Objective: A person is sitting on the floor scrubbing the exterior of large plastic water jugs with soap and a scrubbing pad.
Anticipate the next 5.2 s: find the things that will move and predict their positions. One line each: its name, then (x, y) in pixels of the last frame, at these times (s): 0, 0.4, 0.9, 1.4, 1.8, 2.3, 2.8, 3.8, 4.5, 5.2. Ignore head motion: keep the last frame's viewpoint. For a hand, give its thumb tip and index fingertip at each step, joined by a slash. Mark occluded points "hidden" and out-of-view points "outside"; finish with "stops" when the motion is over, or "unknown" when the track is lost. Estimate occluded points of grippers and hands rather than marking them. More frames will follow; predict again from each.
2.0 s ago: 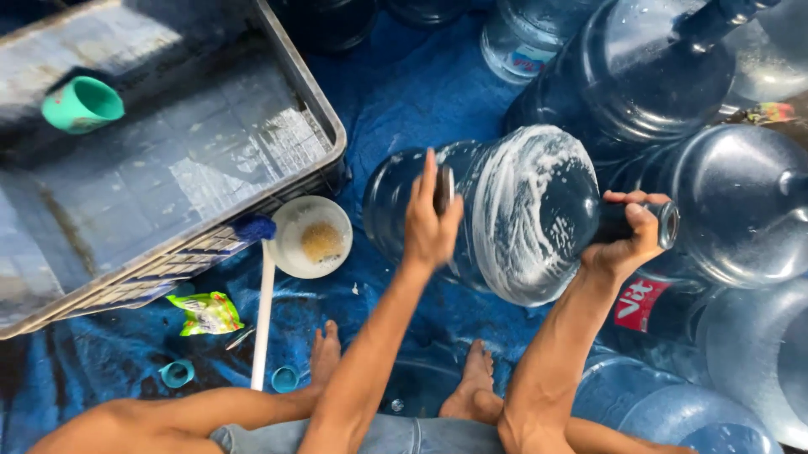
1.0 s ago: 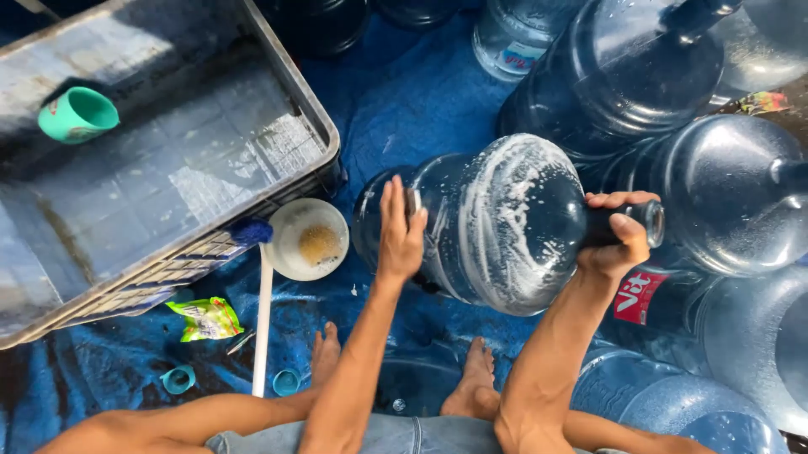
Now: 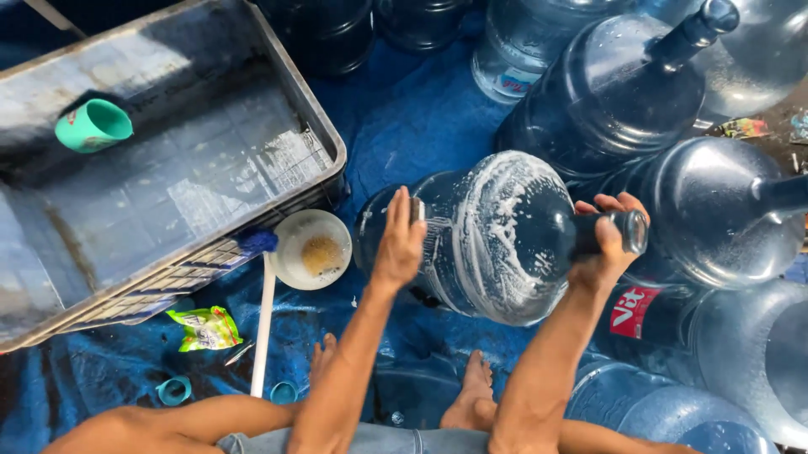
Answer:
hand scrub brush: (415, 213) (413, 210) (429, 213) (442, 210) (439, 214) (426, 208) (428, 204) (424, 191) (447, 188) (435, 208)
left hand: (423, 223)/(409, 190) (423, 219)/(404, 186) (427, 226)/(414, 182) (438, 227)/(428, 197) (435, 225)/(426, 185) (436, 218)/(418, 185) (423, 217)/(409, 185) (435, 199)/(421, 174) (445, 184)/(438, 158) (444, 215)/(431, 179)
right hand: (604, 221)/(627, 205) (608, 235)/(633, 227) (605, 256)/(622, 233) (602, 258)/(614, 230) (608, 249)/(624, 214) (608, 233)/(618, 231) (605, 241)/(620, 229) (609, 241)/(625, 229) (601, 228)/(617, 217) (608, 203)/(620, 198)

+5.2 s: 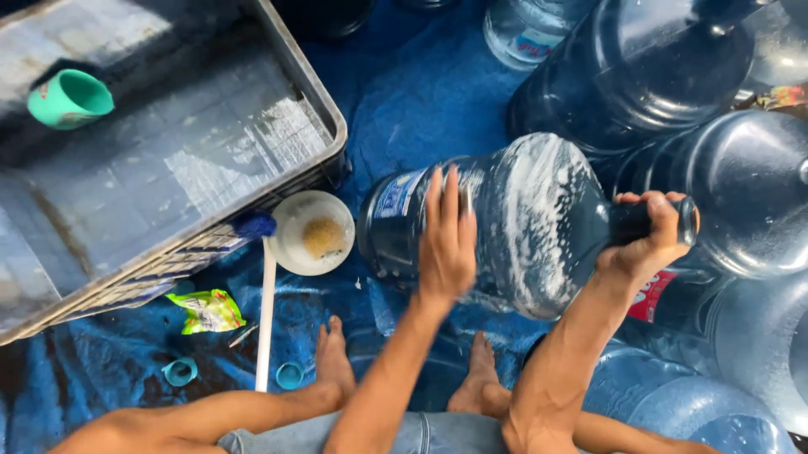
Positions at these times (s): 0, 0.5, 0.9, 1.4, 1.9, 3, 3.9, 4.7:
soapy blue water jug: (511, 226) (518, 222) (526, 230) (524, 226) (521, 228) (528, 220) (534, 242) (528, 239)
hand scrub brush: (462, 206) (452, 170) (450, 180) (447, 243) (433, 242) (441, 268) (441, 284) (437, 198)
left hand: (472, 214)/(457, 172) (461, 182)/(448, 143) (456, 192)/(438, 150) (460, 247)/(431, 211) (440, 251)/(419, 210) (458, 264)/(428, 237) (452, 287)/(423, 258) (447, 213)/(422, 171)
right hand: (662, 204)/(675, 196) (670, 204)/(684, 197) (676, 226)/(691, 215) (678, 217)/(690, 214) (669, 224)/(684, 215) (687, 213)/(704, 214) (718, 239)/(712, 233) (686, 240)/(696, 231)

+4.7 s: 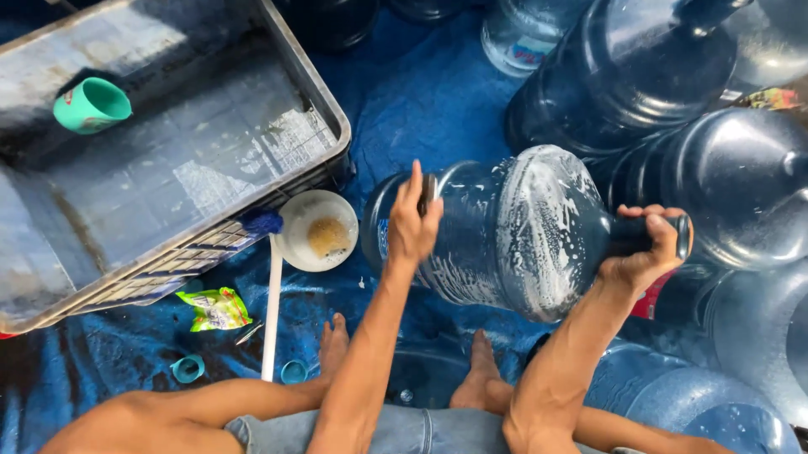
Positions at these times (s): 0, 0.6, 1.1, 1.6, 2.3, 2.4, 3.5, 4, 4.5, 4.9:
soapy blue water jug: (515, 232) (511, 226) (508, 217) (509, 206) (512, 204) (513, 205) (509, 214) (510, 212) (520, 195) (514, 197)
hand scrub brush: (428, 193) (423, 170) (437, 170) (443, 199) (468, 156) (472, 184) (479, 191) (462, 210) (450, 210) (469, 156)
left hand: (437, 207)/(415, 169) (430, 186)/(412, 152) (437, 173)/(422, 145) (456, 211)/(432, 174) (480, 176)/(459, 137) (486, 202)/(464, 158) (491, 207)/(474, 165) (475, 224)/(450, 183) (461, 233)/(434, 196) (471, 173)/(455, 136)
right hand: (659, 226)/(668, 218) (644, 194)/(654, 181) (635, 174)/(641, 162) (641, 172)/(648, 166) (643, 162)/(651, 154) (644, 160)/(652, 152) (641, 172)/(651, 164) (640, 180)/(651, 178) (640, 191)/(667, 167) (636, 185)/(651, 177)

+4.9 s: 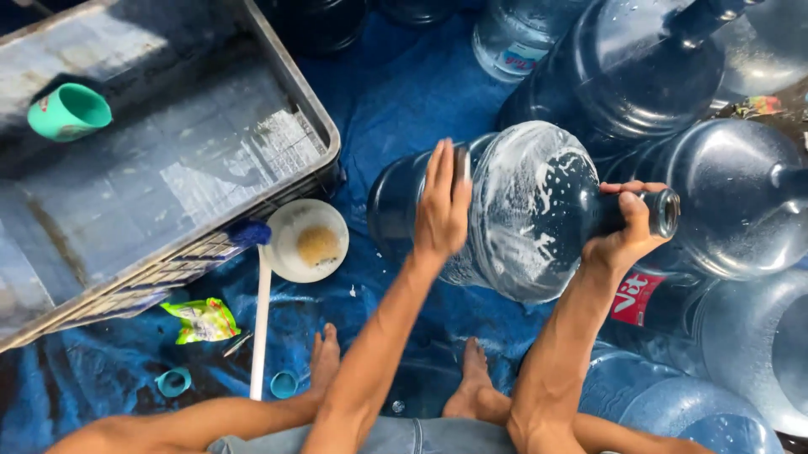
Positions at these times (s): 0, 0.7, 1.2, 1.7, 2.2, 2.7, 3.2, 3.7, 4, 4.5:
soapy blue water jug: (508, 212) (514, 215) (517, 224) (521, 226) (527, 226) (505, 225) (497, 240) (497, 240) (514, 242) (533, 195)
hand scrub brush: (461, 168) (458, 171) (443, 166) (441, 201) (459, 257) (448, 252) (442, 219) (460, 265) (473, 257) (513, 215)
left hand: (463, 185)/(446, 147) (465, 191)/(451, 150) (444, 180)/(431, 151) (450, 216)/(426, 178) (473, 268)/(445, 226) (454, 262)/(435, 219) (457, 226)/(460, 196) (451, 254)/(461, 251) (484, 209)/(468, 163) (491, 130)/(473, 109)
right hand: (629, 198)/(644, 189) (639, 202)/(652, 188) (642, 218)/(656, 202) (645, 228)/(664, 209) (647, 210)/(666, 201) (594, 188)/(623, 184) (495, 175)/(512, 108) (484, 287)/(471, 257) (461, 287)/(475, 246) (533, 199)/(530, 183)

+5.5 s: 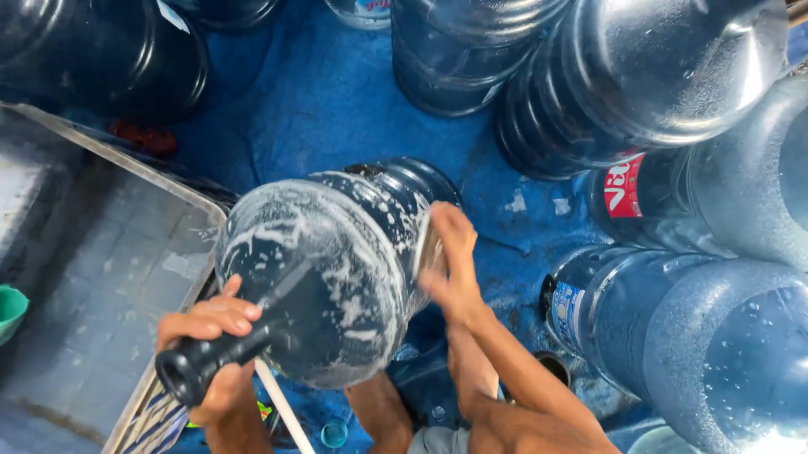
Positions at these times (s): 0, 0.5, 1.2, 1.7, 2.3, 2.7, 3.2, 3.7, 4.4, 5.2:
soapy blue water jug: (331, 271) (334, 289) (354, 297) (355, 266) (349, 284) (355, 285) (355, 293) (356, 296) (320, 309) (407, 230)
hand scrub brush: (428, 250) (441, 228) (444, 246) (428, 236) (435, 262) (441, 231) (440, 233) (445, 214) (477, 226) (551, 205)
left hand: (233, 369)/(208, 334) (253, 393)/(241, 351) (277, 352)/(247, 312) (252, 362)/(217, 338) (246, 403)/(226, 366) (284, 410)/(264, 377) (294, 407)/(272, 377) (292, 410)/(271, 376) (253, 353)/(224, 328) (283, 209)/(291, 220)
right hand: (414, 288)/(429, 217) (425, 264)/(432, 214) (434, 260)/(437, 215) (415, 263)/(419, 204) (421, 277)/(436, 231) (433, 255)/(438, 205) (425, 247)/(427, 199) (432, 230)/(436, 192) (476, 231)/(481, 198) (549, 194)/(561, 176)

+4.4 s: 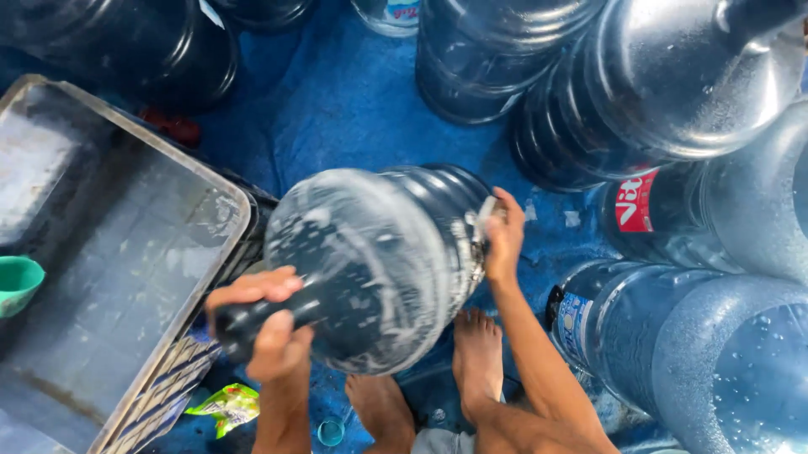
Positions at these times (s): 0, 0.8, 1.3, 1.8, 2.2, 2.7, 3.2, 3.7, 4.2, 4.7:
soapy blue water jug: (369, 265) (418, 221) (415, 222) (415, 222) (415, 222) (420, 218) (416, 222) (414, 220) stops
hand scrub brush: (487, 221) (560, 205) (459, 239) (438, 250) (440, 231) (464, 226) (534, 209) (536, 201) (531, 260) (486, 232)
left hand: (276, 321)/(250, 294) (294, 195)/(300, 208) (273, 289)/(283, 284) (271, 271)/(273, 288) (414, 216)/(415, 213) (361, 201)/(341, 176) (353, 218)/(331, 192) (349, 212)/(327, 187) (350, 199)/(330, 176) (352, 198)/(330, 174)
right hand: (487, 226)/(493, 195) (560, 194)/(571, 178) (433, 269)/(471, 203) (405, 278)/(432, 218) (426, 251)/(428, 198) (439, 248)/(459, 199) (496, 210)/(521, 184) (501, 203)/(528, 178) (493, 255)/(541, 235) (467, 221)/(499, 197)

